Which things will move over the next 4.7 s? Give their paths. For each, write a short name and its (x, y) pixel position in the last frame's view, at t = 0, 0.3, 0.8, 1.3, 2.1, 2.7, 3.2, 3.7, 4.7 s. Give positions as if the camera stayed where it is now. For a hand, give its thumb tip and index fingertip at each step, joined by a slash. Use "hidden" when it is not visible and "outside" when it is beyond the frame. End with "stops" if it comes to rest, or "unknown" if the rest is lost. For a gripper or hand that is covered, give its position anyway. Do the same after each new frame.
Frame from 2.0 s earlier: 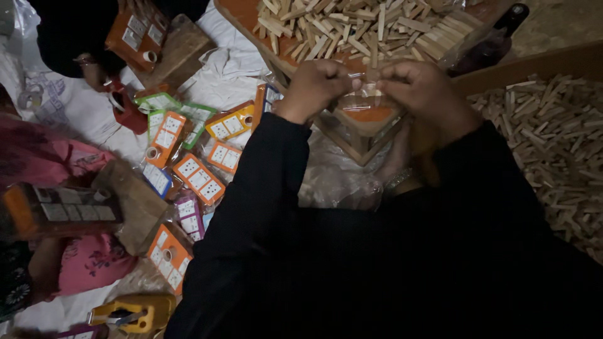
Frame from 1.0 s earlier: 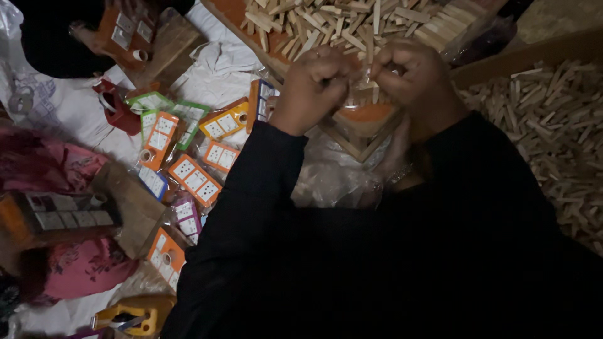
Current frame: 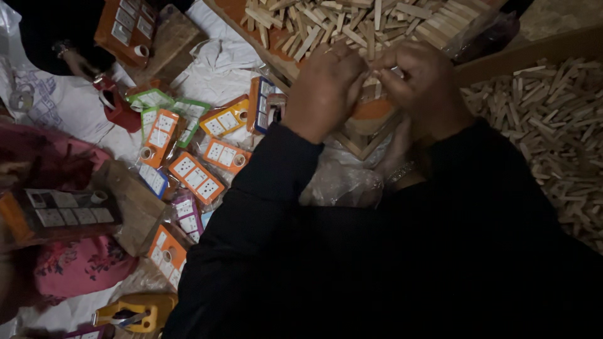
left hand: (366, 74)/(362, 68) (366, 83)/(362, 77) (363, 90)/(366, 79) (368, 92)/(364, 84) (349, 91)/(353, 75) (347, 92)/(347, 63) (346, 87)/(348, 64) (346, 94)/(346, 69) (352, 91)/(347, 72)
right hand: (378, 69)/(381, 70) (377, 71)/(381, 74) (377, 85)/(380, 81) (381, 79)/(388, 82) (378, 83)/(374, 68) (375, 85)/(378, 71) (379, 88)/(383, 75) (380, 86)/(385, 77) (384, 92)/(395, 41)

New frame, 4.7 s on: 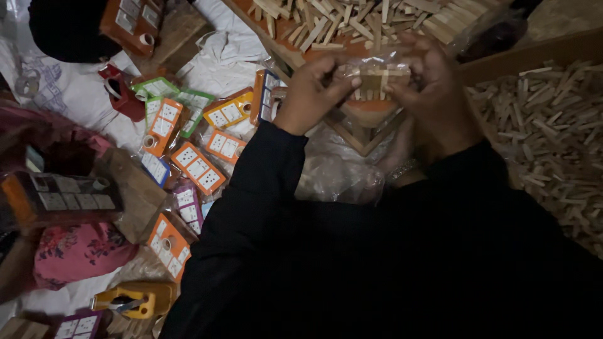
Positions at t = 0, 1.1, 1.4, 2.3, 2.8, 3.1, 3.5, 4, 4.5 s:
clear plastic packet of wooden sticks: (376, 79) (341, 95) (366, 84) (359, 85) (355, 81) (354, 85) (352, 83) (358, 79) (366, 81)
left hand: (357, 83)/(353, 64) (320, 119)/(317, 104) (349, 100)/(349, 83) (349, 92)/(347, 77) (349, 77)/(348, 65) (350, 79)/(344, 74) (350, 82)/(347, 74) (348, 88)/(352, 70) (349, 86)/(360, 64)
right hand: (389, 84)/(402, 33) (347, 101)/(351, 78) (387, 69)/(386, 71) (366, 61)/(369, 72) (352, 61)/(360, 59) (355, 62)/(363, 66) (355, 66)/(364, 71) (373, 84)/(383, 79) (372, 75)/(382, 72)

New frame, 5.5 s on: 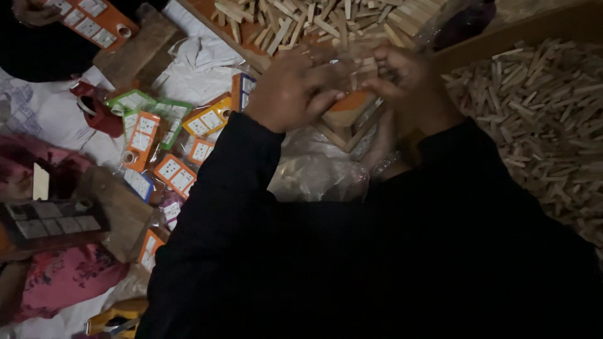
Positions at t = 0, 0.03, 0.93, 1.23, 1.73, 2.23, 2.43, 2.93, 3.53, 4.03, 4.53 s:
clear plastic packet of wooden sticks: (354, 72) (355, 71) (349, 74) (348, 76) (342, 76) (345, 79) (344, 77) (344, 77) (339, 79) stops
left hand: (340, 95)/(347, 71) (343, 96)/(349, 71) (318, 89)/(321, 69) (309, 83)/(325, 63) (307, 87)/(295, 58) (311, 84)/(306, 69) (312, 86)/(301, 63) (313, 89)/(306, 78) (314, 92)/(316, 76) (313, 82)/(316, 76) (320, 70)/(320, 63)
right hand: (365, 82)/(363, 66) (365, 82)/(363, 66) (364, 81)/(365, 60) (364, 82)/(366, 67) (364, 83)/(365, 58) (364, 86)/(358, 64) (361, 87)/(359, 53) (365, 87)/(381, 61) (362, 89)/(360, 72) (362, 75)/(371, 81) (357, 71)/(351, 64)

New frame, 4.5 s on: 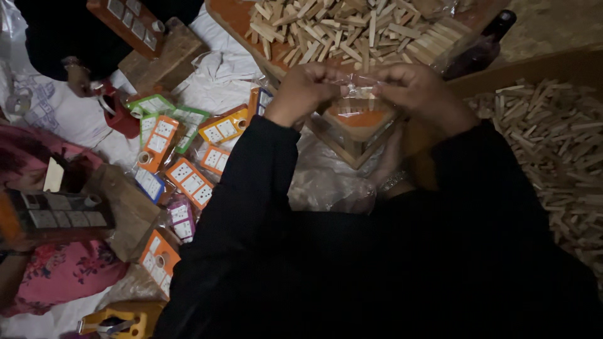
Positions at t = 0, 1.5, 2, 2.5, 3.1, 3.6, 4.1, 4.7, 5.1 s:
clear plastic packet of wooden sticks: (357, 97) (361, 97) (369, 95) (365, 96) (367, 94) (368, 93) (361, 94) (363, 88) (364, 84)
left hand: (344, 89)/(344, 83) (359, 83)/(357, 81) (358, 81)/(360, 78) (360, 94)/(359, 86) (355, 95)/(360, 84) (355, 99)/(360, 88) (344, 100)/(354, 84) (222, 138)/(212, 127) (250, 137)/(250, 133)
right hand: (378, 92)/(371, 86) (380, 84)/(379, 87) (370, 83)/(373, 80) (371, 85)/(380, 86) (374, 94)/(374, 89) (373, 90)/(380, 91) (372, 91)/(378, 87) (375, 79)/(375, 78) (369, 89)/(370, 77)

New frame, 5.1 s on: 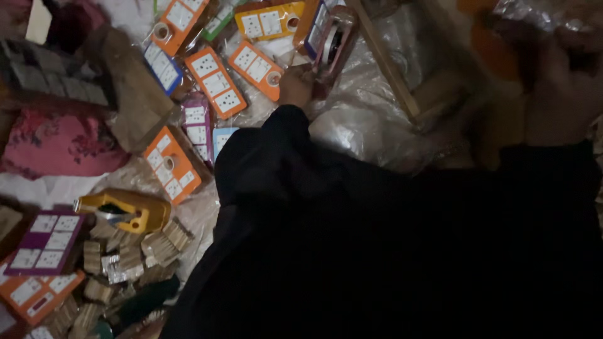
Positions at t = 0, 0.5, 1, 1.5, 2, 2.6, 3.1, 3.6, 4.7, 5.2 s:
clear plastic packet of wooden sticks: (545, 15) (536, 19) (536, 22) (536, 23) (522, 19) (538, 34) (545, 44) (545, 25) (559, 40) (540, 47)
left hand: (327, 47)/(324, 41) (345, 41)/(331, 43) (336, 33)/(331, 47) (345, 81)/(319, 93) (342, 65)/(332, 67) (525, 10)/(506, 39) (541, 12)/(500, 36) (523, 23)/(531, 7) (550, 25)/(557, 9) (517, 44)/(530, 31)
right hand: (548, 28)/(561, 7) (540, 48)/(553, 35) (525, 50)/(539, 44) (531, 27)/(549, 27) (524, 32)/(545, 38) (531, 40)/(550, 40) (544, 39)/outside (539, 30)/(561, 2) (563, 32)/outside (544, 42)/(547, 27)

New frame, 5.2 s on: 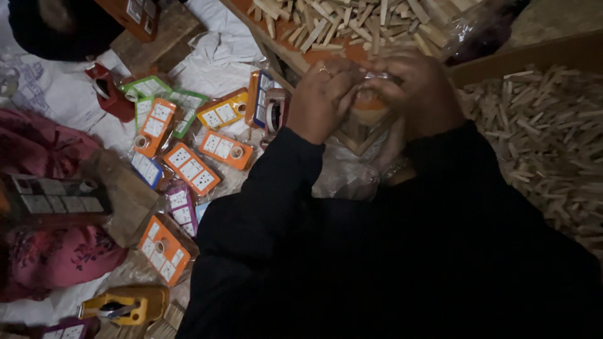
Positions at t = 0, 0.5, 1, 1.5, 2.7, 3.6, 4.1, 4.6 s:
clear plastic packet of wooden sticks: (371, 85) (355, 82) (351, 81) (348, 81) (353, 87) (361, 87) (361, 79) (366, 77)
left hand: (356, 87)/(358, 78) (341, 98)/(345, 81) (273, 115)/(267, 119) (284, 114)/(276, 119) (273, 120)/(273, 131) (351, 75)/(343, 88) (353, 87)/(345, 89) (341, 93)/(322, 98)
right hand: (371, 81)/(371, 72) (365, 79)/(369, 76) (366, 90)/(368, 85) (365, 94)/(369, 89) (355, 97)/(366, 92) (363, 94)/(364, 63) (367, 84)/(370, 68) (362, 84)/(368, 67)

